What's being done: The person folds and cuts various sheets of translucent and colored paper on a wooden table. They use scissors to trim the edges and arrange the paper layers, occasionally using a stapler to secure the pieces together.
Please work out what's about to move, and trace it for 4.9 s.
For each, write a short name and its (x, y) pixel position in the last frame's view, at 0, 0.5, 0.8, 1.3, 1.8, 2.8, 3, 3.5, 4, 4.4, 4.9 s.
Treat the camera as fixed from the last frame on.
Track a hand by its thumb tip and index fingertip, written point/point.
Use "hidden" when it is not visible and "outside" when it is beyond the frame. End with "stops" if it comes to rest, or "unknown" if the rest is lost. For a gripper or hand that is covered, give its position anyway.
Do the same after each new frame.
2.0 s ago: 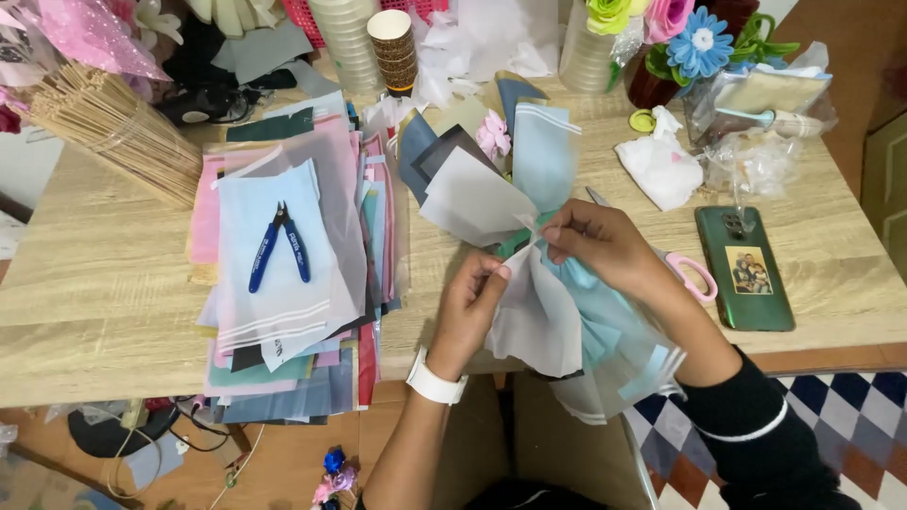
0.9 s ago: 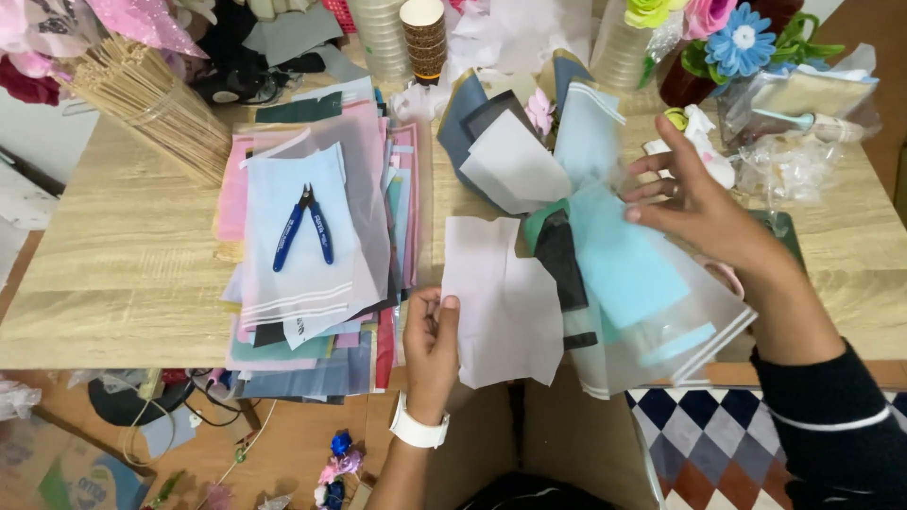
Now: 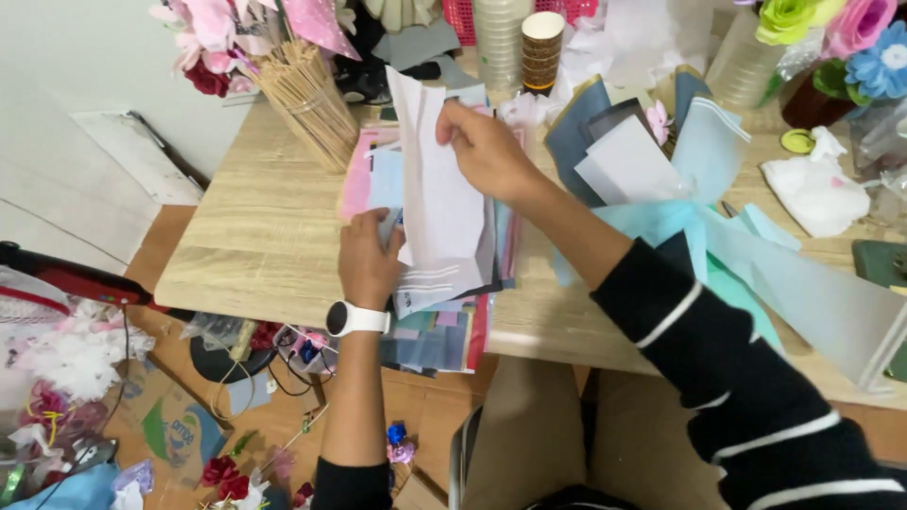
blue-handled cutting pliers: hidden hidden hidden hidden (394, 236) (418, 207) (429, 207) stops
white paper sheet: (442, 177) (413, 208) (413, 189) (415, 192) (418, 185) (423, 195) stops
short light blue paper sheet: (631, 227) (631, 227) (631, 227) (631, 227) (631, 227) (631, 227) (631, 227) (643, 300) (632, 222) (588, 217) (486, 234)
left hand: (397, 228)/(384, 213) (354, 220)/(369, 218) (381, 242)/(374, 250) (377, 235)/(378, 252) (369, 232)/(362, 230) (397, 239)/(386, 237) (391, 234)/(378, 226) (712, 236)/(685, 184) (621, 208)/(632, 202) (583, 192)/(598, 198) (492, 239)/(492, 207)
right hand: (459, 139)/(445, 142) (448, 184)/(434, 181) (451, 169)/(436, 173) (424, 243)/(408, 225) (416, 227)/(401, 215) (445, 273)/(440, 249) (520, 458)/(472, 426) (699, 250)/(717, 207) (695, 255)/(693, 240) (687, 254)/(685, 241) (684, 255)/(705, 202)

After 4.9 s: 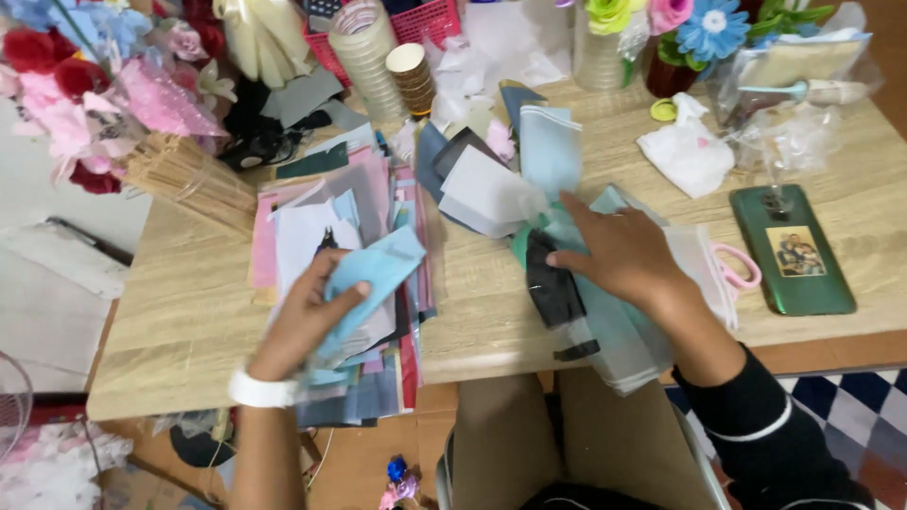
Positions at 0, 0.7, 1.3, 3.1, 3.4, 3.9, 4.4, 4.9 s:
blue-handled cutting pliers: (327, 244) (327, 244) (327, 244) (327, 244) (327, 244) (327, 244) (318, 246) (316, 193)
short light blue paper sheet: (371, 283) (441, 339) (477, 366) (436, 388) (410, 332) (365, 313) (286, 263) (314, 259)
left hand: (368, 292)/(364, 259) (445, 353)/(417, 339) (424, 352)/(441, 341) (370, 360)/(382, 348) (358, 445)/(414, 339) (316, 342)/(282, 310) (268, 283)/(248, 267) (299, 284)/(289, 260)
right hand: (557, 257)/(567, 202) (461, 326)/(466, 322) (516, 330)/(522, 337) (713, 256)/(688, 246) (431, 409)/(435, 319) (387, 275)/(387, 285) (331, 270)/(327, 259) (349, 220)/(333, 208)

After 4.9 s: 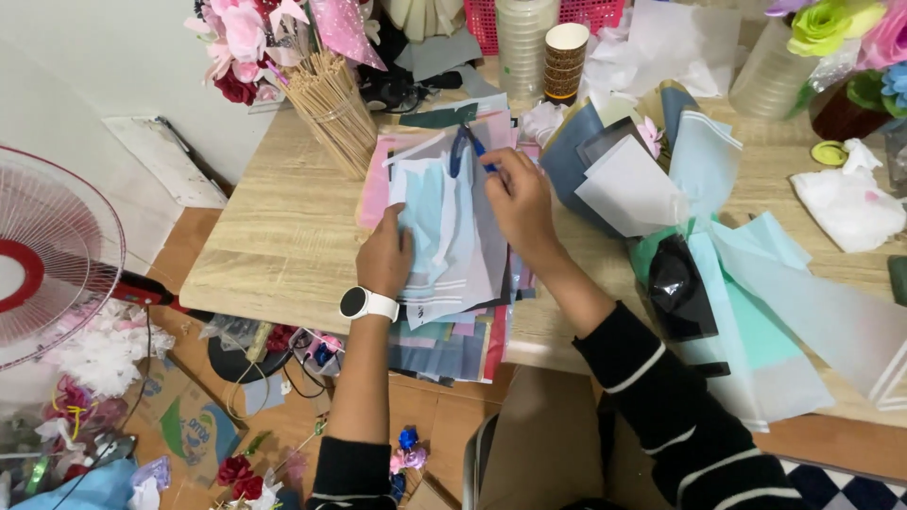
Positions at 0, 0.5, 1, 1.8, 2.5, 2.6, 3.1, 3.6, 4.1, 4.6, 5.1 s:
blue-handled cutting pliers: (466, 147) (436, 210) (427, 201) (438, 219) stops
long translucent blue sheet with white stripes: (819, 305) (819, 305) (819, 305) (819, 305) (805, 319) (744, 252) (824, 208) (842, 199) (835, 193) (837, 257) (848, 213)
long translucent blue sheet with white stripes: (726, 326) (726, 326) (726, 326) (726, 326) (726, 326) (726, 326) (726, 326) (719, 335) (733, 342) (712, 348) (712, 362)
paper-wrapped bouquet with green base: (677, 220) (677, 220) (677, 220) (677, 220) (677, 220) (677, 220) (677, 220) (677, 220) (725, 229) (719, 221) (719, 221)
left hand: (405, 233)/(402, 208) (416, 239)/(412, 231) (459, 261)/(431, 230) (472, 249)/(466, 223) (732, 311)/(726, 266) (727, 309)/(725, 273) (700, 314)/(709, 299) (723, 249)/(700, 249) (695, 248)/(689, 239) (651, 269)/(647, 265) (673, 286)/(687, 275)
right hand: (490, 182)/(479, 167) (459, 229)/(449, 222) (457, 216)/(451, 220) (631, 360)/(605, 327) (762, 268)/(766, 251) (759, 264)/(758, 258) (760, 205)/(773, 210) (772, 234)/(788, 224) (808, 213)/(816, 197) (757, 221)/(751, 227) (888, 203)/(877, 189)

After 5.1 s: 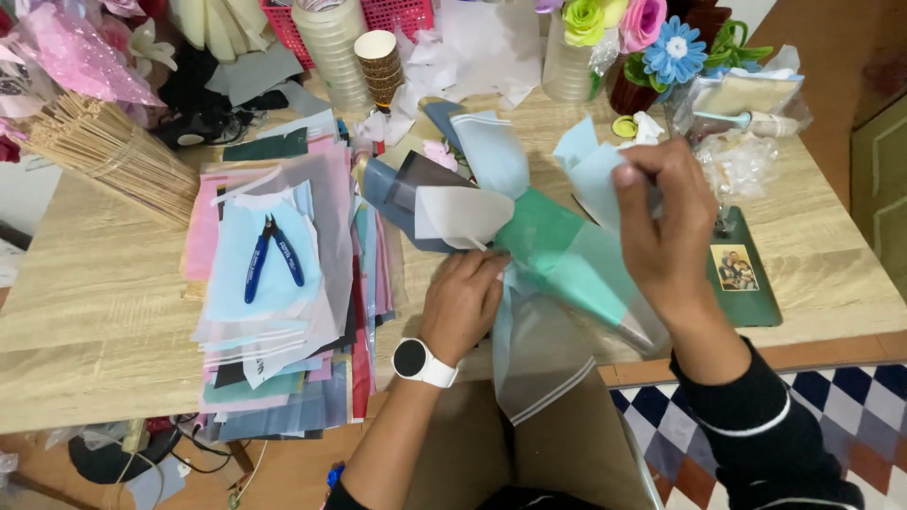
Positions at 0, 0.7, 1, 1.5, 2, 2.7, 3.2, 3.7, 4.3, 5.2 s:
blue-handled cutting pliers: (272, 252) (272, 252) (272, 252) (272, 252) (278, 227) (289, 182) (277, 235) (238, 196) (267, 249) (272, 254)
long translucent blue sheet with white stripes: (602, 184) (431, 428) (428, 395) (417, 365) (234, 356) (274, 275) (268, 268) stops
long translucent blue sheet with white stripes: (536, 340) (490, 293) (490, 293) (490, 293) (490, 293) (490, 293) (490, 293) (490, 293) (490, 293) (543, 320)
paper-wrapped bouquet with green base: (519, 220) (519, 220) (519, 220) (519, 220) (519, 220) (519, 220) (519, 220) (519, 220) (519, 220) (536, 194)
left hand: (499, 274)/(510, 260) (335, 359)/(394, 295) (343, 353)/(419, 303) (377, 389)/(397, 356) (194, 374)/(185, 328) (236, 272)/(216, 234) (246, 269)/(233, 243) (291, 271)/(267, 244) (252, 299)/(237, 265) (524, 261)/(523, 235)
right hand: (620, 173)/(614, 160) (440, 393)/(417, 406) (441, 358)/(407, 334) (437, 245)/(424, 246) (202, 195)/(188, 199) (299, 220)/(292, 203) (292, 247)/(282, 234) (256, 216)/(245, 211) (277, 256)/(278, 242) (556, 250)/(546, 211)

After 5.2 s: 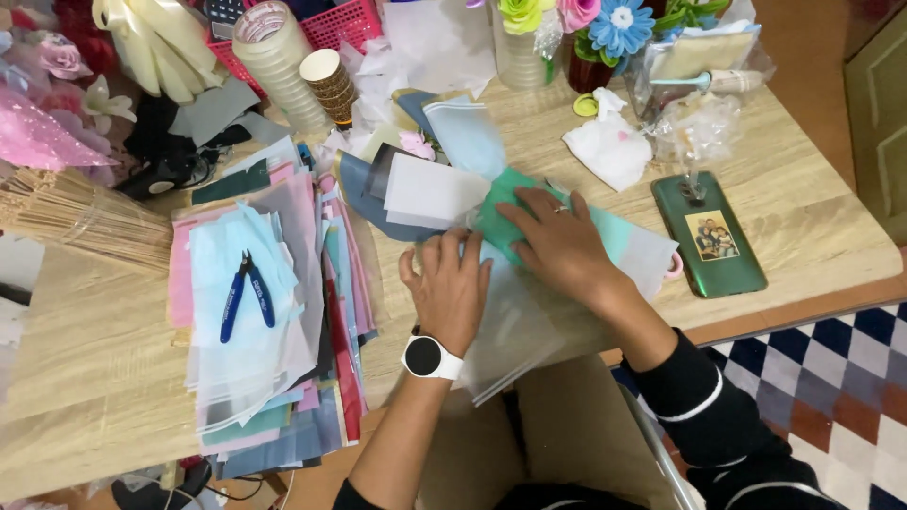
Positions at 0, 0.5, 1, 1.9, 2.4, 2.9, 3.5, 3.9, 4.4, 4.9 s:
long translucent blue sheet with white stripes: (507, 323) (415, 336) (411, 350) (440, 420) (431, 370) (344, 371) (254, 354) (315, 335) (370, 411) (410, 320)
glossy black paper sheet: hidden (429, 288) (411, 294) (435, 262) (443, 283) (451, 305) stops
left hand: (485, 265)/(478, 240) (408, 292)/(416, 288) (392, 318)/(398, 312) (358, 322)/(365, 311) (343, 388)/(332, 296) (294, 349)/(297, 328) (215, 385)/(219, 388) (263, 379)/(276, 375) (381, 386)/(371, 370) (403, 379)/(399, 385)
right hand: (518, 249)/(502, 211) (518, 247)/(499, 221) (498, 262)/(477, 226) (503, 278)/(483, 255) (437, 312)/(396, 299) (376, 318)/(340, 301) (293, 298)/(258, 281) (359, 283)/(335, 265) (379, 357)/(345, 364) (402, 353)/(406, 360)

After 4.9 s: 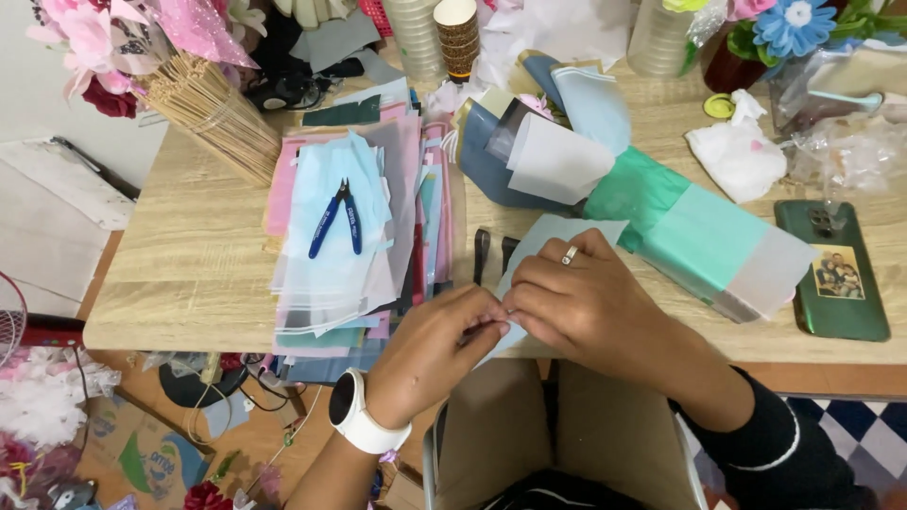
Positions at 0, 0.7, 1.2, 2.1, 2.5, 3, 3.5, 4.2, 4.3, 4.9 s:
long translucent blue sheet with white stripes: (536, 269) (487, 366) (492, 410) (513, 409) (526, 433) (529, 433) (533, 437) (540, 445) (540, 445) (507, 422)
left hand: (505, 327)/(499, 332) (524, 350)/(521, 362) (514, 323)/(519, 347) (450, 369)/(461, 346) (446, 384)/(455, 375) (446, 388)/(450, 389) (460, 382)/(455, 383) (465, 396)/(461, 395) (465, 399)/(461, 396) (466, 383)/(458, 387)
right hand: (517, 300)/(517, 309) (548, 341)/(548, 341) (635, 392)/(617, 390) (503, 343)/(514, 358) (476, 368)/(488, 380) (471, 355)/(493, 368) (473, 369)/(495, 381) (471, 372)/(503, 385) (473, 372)/(503, 387) (491, 339)/(502, 347)

